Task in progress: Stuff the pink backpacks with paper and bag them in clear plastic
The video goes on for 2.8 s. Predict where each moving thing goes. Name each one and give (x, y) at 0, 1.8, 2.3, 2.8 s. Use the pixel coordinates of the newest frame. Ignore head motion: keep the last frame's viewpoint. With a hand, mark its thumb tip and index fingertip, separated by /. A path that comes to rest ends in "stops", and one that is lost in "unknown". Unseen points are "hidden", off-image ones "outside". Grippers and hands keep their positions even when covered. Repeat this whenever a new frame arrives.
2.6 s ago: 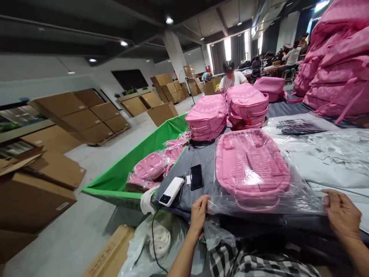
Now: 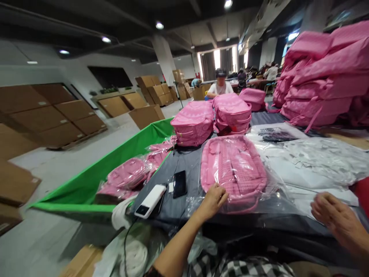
left hand: (227, 195)/(222, 202) (213, 194)/(211, 195) stops

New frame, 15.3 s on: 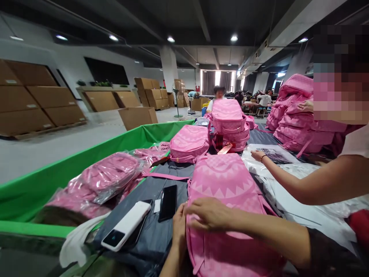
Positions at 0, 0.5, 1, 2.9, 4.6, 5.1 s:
pink patterned backpack: (228, 212) (226, 203) (229, 205) (236, 198) (260, 214) (222, 211)
right hand: (187, 227)/(185, 217) (185, 200)/(186, 200) (266, 254)/(255, 249) unknown

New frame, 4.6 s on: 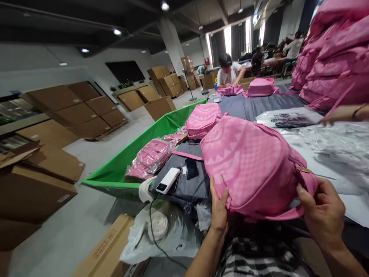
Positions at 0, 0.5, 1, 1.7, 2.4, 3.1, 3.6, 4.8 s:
pink patterned backpack: (254, 165) (227, 168) (227, 157) (226, 157) (225, 156) (225, 156) (226, 153) (223, 155)
small translucent wrapping sheet: hidden hidden hidden (346, 200) (335, 194) (285, 224) (299, 242) (249, 219)
right hand: (294, 183)/(300, 180) (207, 228)/(210, 226) (250, 207)/(250, 197) (264, 231)/(253, 206) (322, 204)/(324, 212) (295, 206)/(294, 213) (287, 217)/(286, 218) (242, 191)/(245, 189)

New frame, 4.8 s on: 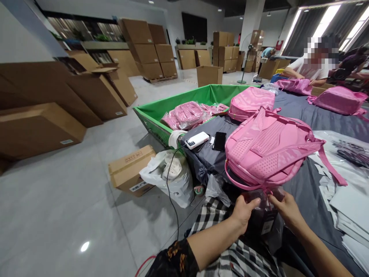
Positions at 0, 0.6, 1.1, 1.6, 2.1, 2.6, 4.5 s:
small translucent wrapping sheet: (268, 223) (283, 225) (291, 228) (290, 229) (296, 228) (291, 224) hidden
left hand: (262, 199)/(255, 192) (264, 191)/(260, 188) (260, 190)/(261, 193) (263, 193)/(259, 189) (259, 193)/(263, 200) (260, 198)/(262, 193) unknown
right hand: (267, 194)/(268, 195) (276, 187)/(275, 187) (263, 200)/(259, 193) (266, 191)/(269, 189) (266, 193)/(263, 195) (267, 193)/(267, 197) outside

